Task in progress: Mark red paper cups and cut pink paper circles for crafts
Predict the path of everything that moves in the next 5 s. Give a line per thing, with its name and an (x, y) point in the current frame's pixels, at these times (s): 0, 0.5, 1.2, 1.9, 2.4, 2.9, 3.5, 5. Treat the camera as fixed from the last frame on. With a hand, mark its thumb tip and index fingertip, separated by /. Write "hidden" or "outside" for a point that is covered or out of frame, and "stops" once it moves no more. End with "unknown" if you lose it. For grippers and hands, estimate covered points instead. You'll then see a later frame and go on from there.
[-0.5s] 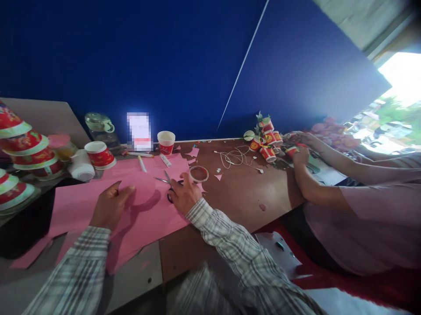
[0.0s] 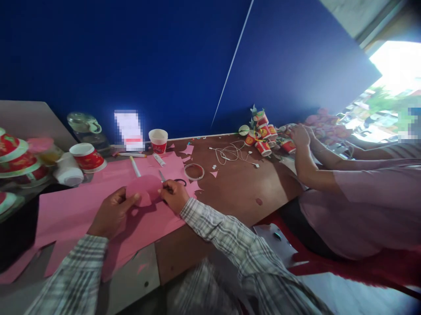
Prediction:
pink paper circle: (143, 190) (142, 191) (145, 196) (141, 187) (131, 190) (117, 188) hidden hidden
white glue stick: (159, 159) (159, 159) (159, 159) (159, 159) (159, 159) (154, 157) (135, 189) (151, 186)
right hand: (158, 189)/(160, 191) (156, 191)/(157, 193) (154, 197)/(154, 197) (157, 190)/(162, 195) (169, 171)/(170, 169) (155, 160)/(159, 158) (144, 194)/(145, 195) (153, 190)/(145, 191)

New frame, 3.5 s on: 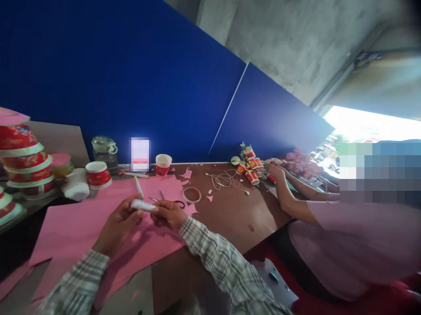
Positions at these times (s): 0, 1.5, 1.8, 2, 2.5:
white glue stick: (144, 207) (158, 204) (147, 211) (144, 208) (141, 209)
left hand: (142, 212)/(140, 197) (141, 210)/(143, 204) (150, 217)/(152, 211) (146, 212)/(147, 206) (143, 212)/(144, 206)

